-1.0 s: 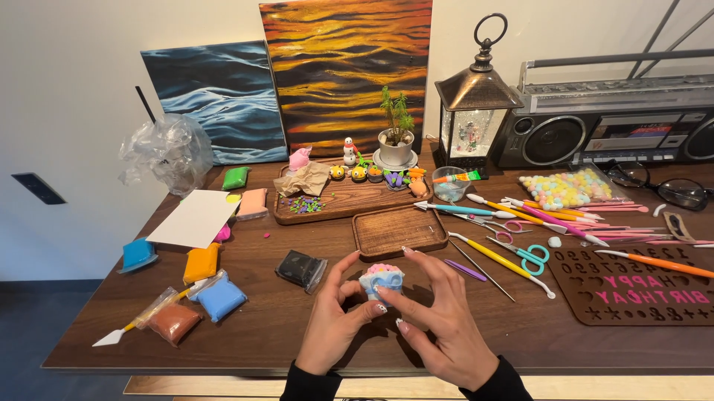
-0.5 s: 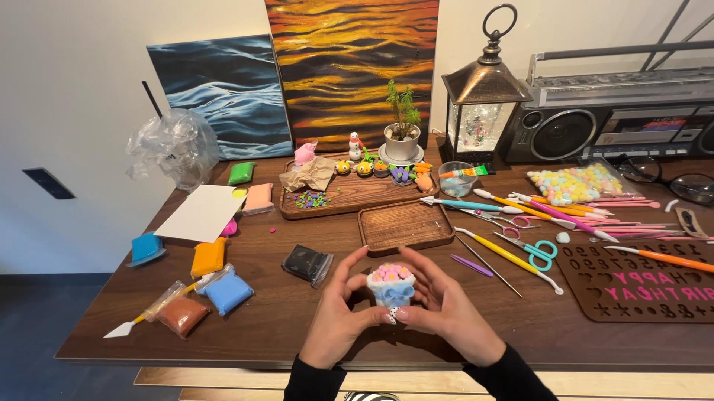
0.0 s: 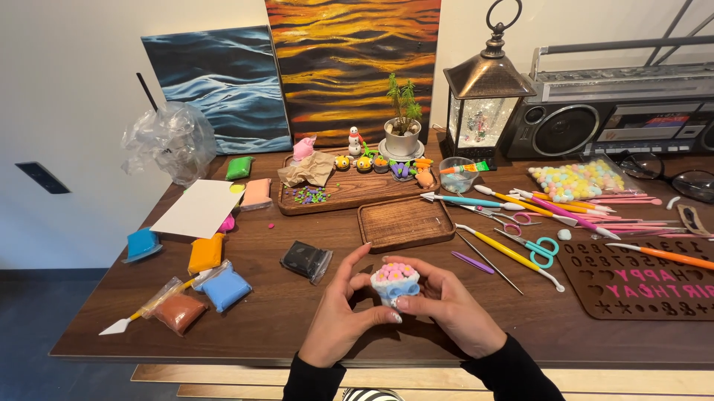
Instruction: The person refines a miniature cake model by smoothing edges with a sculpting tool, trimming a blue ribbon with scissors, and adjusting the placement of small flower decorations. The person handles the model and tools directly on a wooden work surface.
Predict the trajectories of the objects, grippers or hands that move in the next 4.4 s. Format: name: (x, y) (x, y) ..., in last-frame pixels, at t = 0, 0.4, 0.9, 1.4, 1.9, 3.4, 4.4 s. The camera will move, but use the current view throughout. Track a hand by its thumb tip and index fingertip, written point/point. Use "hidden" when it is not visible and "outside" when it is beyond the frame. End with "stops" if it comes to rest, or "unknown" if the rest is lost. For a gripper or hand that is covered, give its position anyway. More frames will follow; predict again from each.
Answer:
miniature clay cake with pink flowers and blue bow: (395, 284) (382, 272) (398, 283) (397, 277) (402, 278) (404, 252) (412, 255)
small teal-handled scissors: (533, 247) (533, 247) (533, 247) (533, 247) (533, 247) (533, 247) (580, 301)
left hand: (400, 314)/(371, 244) (384, 294)/(362, 245) (401, 312)/(374, 247) (403, 304)/(375, 244) (405, 303)/(383, 243) (396, 266)/(417, 250) (410, 287)/(420, 232)
right hand: (396, 304)/(385, 261) (438, 283)/(437, 244) (404, 303)/(402, 257) (421, 301)/(422, 254) (479, 292)/(474, 264) (573, 242)/(560, 245) (579, 301)/(569, 317)

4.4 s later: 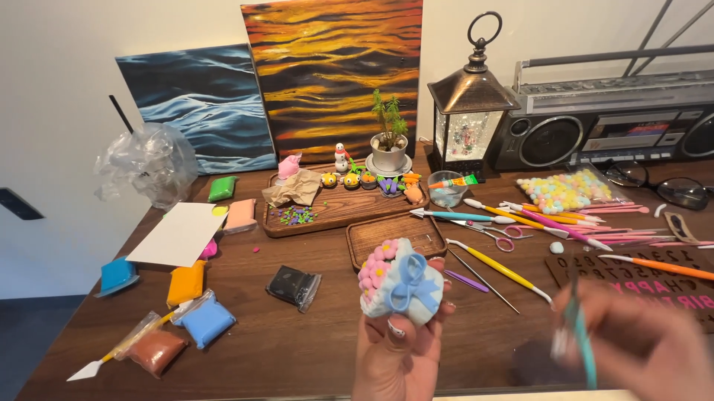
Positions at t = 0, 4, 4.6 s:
miniature clay cake with pink flowers and blue bow: (400, 284) (471, 312) (479, 318)
small teal-handled scissors: (578, 325) hidden outside
left hand: (400, 324)/(408, 257) (448, 357)/(475, 288) (454, 368)/(473, 289)

